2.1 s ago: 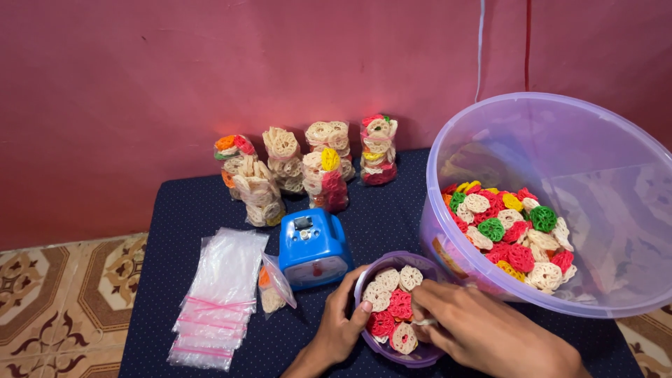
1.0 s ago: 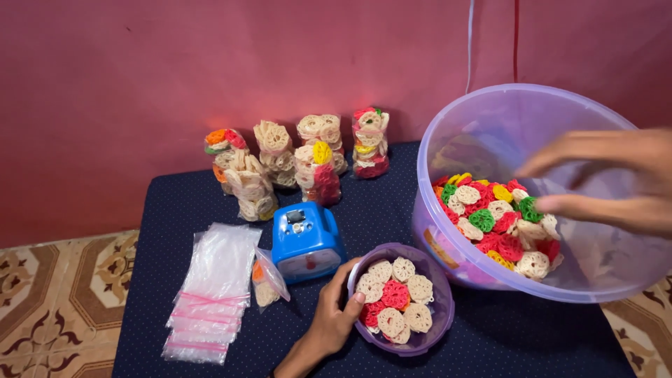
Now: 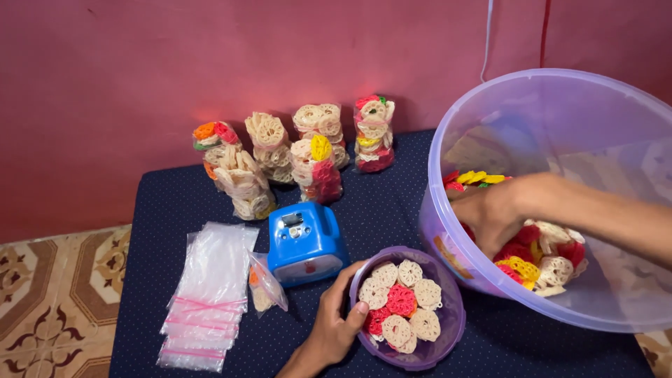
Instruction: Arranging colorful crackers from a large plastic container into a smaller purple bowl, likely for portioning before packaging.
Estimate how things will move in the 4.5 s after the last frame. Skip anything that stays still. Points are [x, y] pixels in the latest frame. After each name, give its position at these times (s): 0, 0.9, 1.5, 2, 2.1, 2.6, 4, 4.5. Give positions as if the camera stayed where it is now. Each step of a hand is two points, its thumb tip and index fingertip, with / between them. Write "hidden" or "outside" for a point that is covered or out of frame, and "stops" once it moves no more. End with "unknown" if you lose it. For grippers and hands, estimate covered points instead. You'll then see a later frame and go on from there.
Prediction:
handful of red and green crackers: hidden hidden [602, 258] [625, 268] [630, 269] [618, 269] [610, 274] [608, 273]
right hand: [492, 272]/[449, 247] [476, 241]/[449, 235] [553, 278]/[537, 255] [560, 272]/[558, 246] [560, 273]/[559, 246] [550, 272]/[553, 246] [552, 273]/[541, 238] [555, 273]/[542, 234]

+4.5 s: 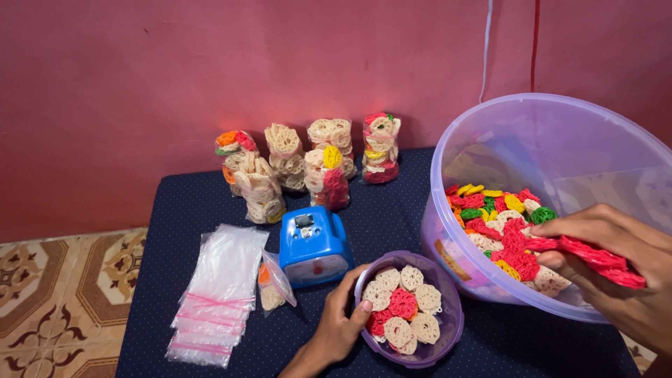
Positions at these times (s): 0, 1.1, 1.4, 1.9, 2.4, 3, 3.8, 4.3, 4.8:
handful of red and green crackers: [591, 258] [602, 260] [614, 259] [622, 258] [618, 254] [610, 250] [607, 246] [606, 240] [602, 240]
right hand: [544, 260]/[533, 225] [549, 267]/[543, 226] [552, 264]/[545, 229] [577, 270]/[555, 228] [605, 245]/[563, 237] [593, 247]/[563, 229] [593, 245]/[567, 223] [595, 245]/[570, 223] [586, 243]/[563, 225]

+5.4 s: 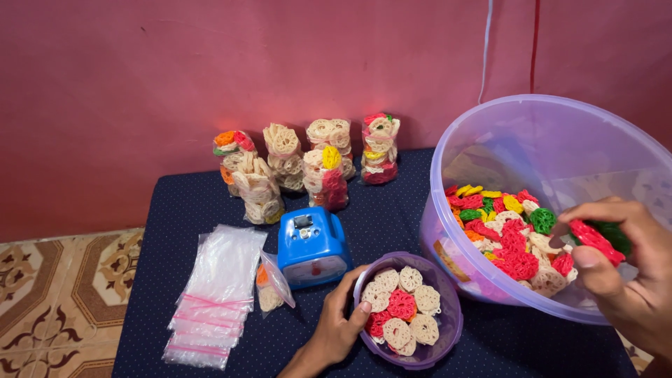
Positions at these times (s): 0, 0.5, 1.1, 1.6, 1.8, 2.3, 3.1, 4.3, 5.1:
handful of red and green crackers: [600, 240] [611, 225] [614, 227] [593, 233] [594, 235] [596, 255] [588, 251] [603, 240] [581, 231]
right hand: [578, 247]/[568, 216] [562, 244]/[598, 197] [566, 247]/[613, 188] [572, 262]/[575, 204] [582, 259]/[574, 211] [572, 273]/[568, 238] [559, 265]/[563, 238] [575, 267]/[595, 211] [558, 236]/[565, 213]

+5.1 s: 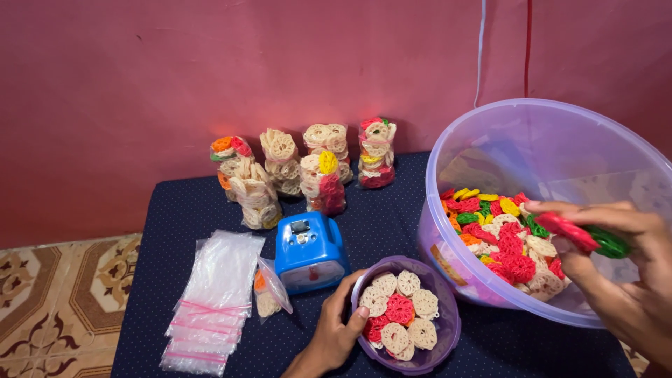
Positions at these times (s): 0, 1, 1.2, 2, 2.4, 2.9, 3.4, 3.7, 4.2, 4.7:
handful of red and green crackers: [578, 234] [567, 248] [568, 246] [583, 225] [591, 233] [582, 259] [563, 312] [528, 317] [451, 346] [445, 326]
right hand: [554, 240]/[561, 216] [553, 262]/[608, 185] [551, 253]/[590, 193] [581, 240]/[593, 218] [594, 241]/[597, 228] [552, 249]/[582, 281] [545, 327]/[560, 316] [504, 314]/[524, 317] [463, 355]/[447, 332] [475, 331]/[431, 317]

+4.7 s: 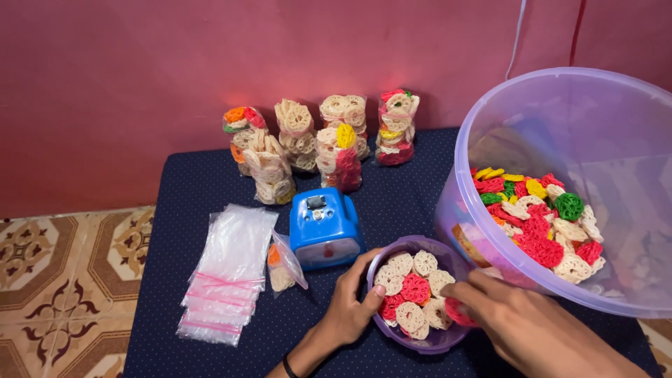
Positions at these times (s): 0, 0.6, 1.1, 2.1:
right hand: [491, 317]/[446, 301] [447, 311]/[421, 302] [430, 311]/[427, 311] [416, 314]/[418, 303]

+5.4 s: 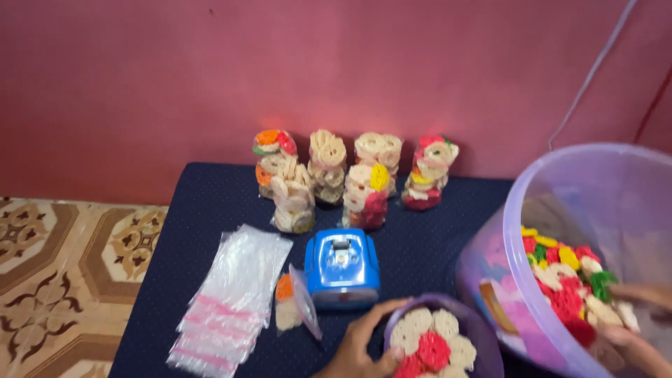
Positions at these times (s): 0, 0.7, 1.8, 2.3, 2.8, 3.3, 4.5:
left hand: [403, 345]/[407, 299] [404, 360]/[406, 311] stops

